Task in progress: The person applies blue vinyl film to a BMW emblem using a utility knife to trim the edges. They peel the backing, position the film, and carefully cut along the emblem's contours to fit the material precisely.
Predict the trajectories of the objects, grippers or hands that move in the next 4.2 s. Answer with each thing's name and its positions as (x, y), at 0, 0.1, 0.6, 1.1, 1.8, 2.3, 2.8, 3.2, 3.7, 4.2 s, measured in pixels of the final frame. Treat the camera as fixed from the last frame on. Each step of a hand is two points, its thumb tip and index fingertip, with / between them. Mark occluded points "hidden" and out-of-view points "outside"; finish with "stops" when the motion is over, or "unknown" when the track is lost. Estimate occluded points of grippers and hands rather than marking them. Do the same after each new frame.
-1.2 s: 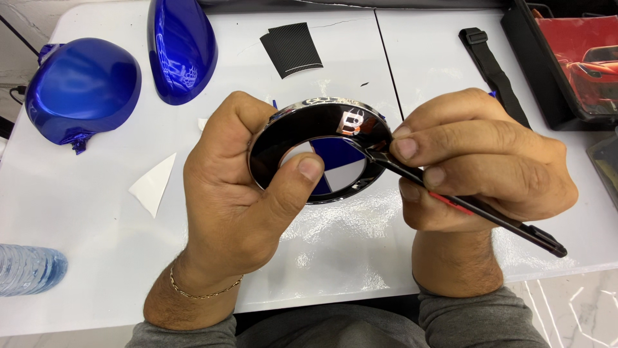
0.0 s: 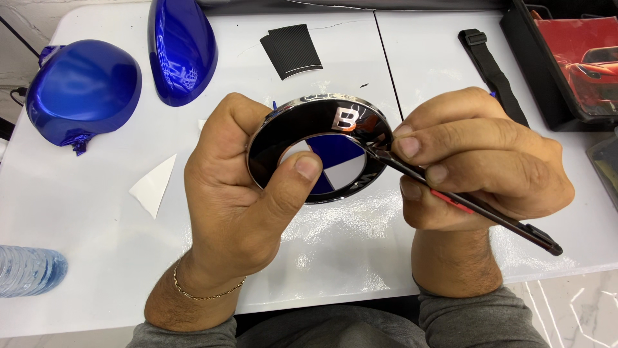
black and red utility knife: (465, 202) (467, 203) (468, 204) (465, 203) (442, 129) (412, 132) (406, 137) (414, 130) (406, 136) (409, 131)
left hand: (310, 155)/(284, 151) (311, 157)/(285, 153) (309, 160)/(283, 155) (310, 155)/(281, 155) (326, 162)/(311, 153) (315, 161)/(298, 151) (314, 162)/(299, 154) (315, 160)/(302, 152) stops
right hand: (400, 171)/(436, 176) (403, 172)/(437, 178) (404, 175)/(440, 179) (402, 172)/(438, 177) (360, 143)/(415, 124) (343, 152)/(388, 130) (347, 154)/(385, 135) (348, 149)/(389, 126) (346, 156)/(385, 134) (349, 149)/(384, 127)

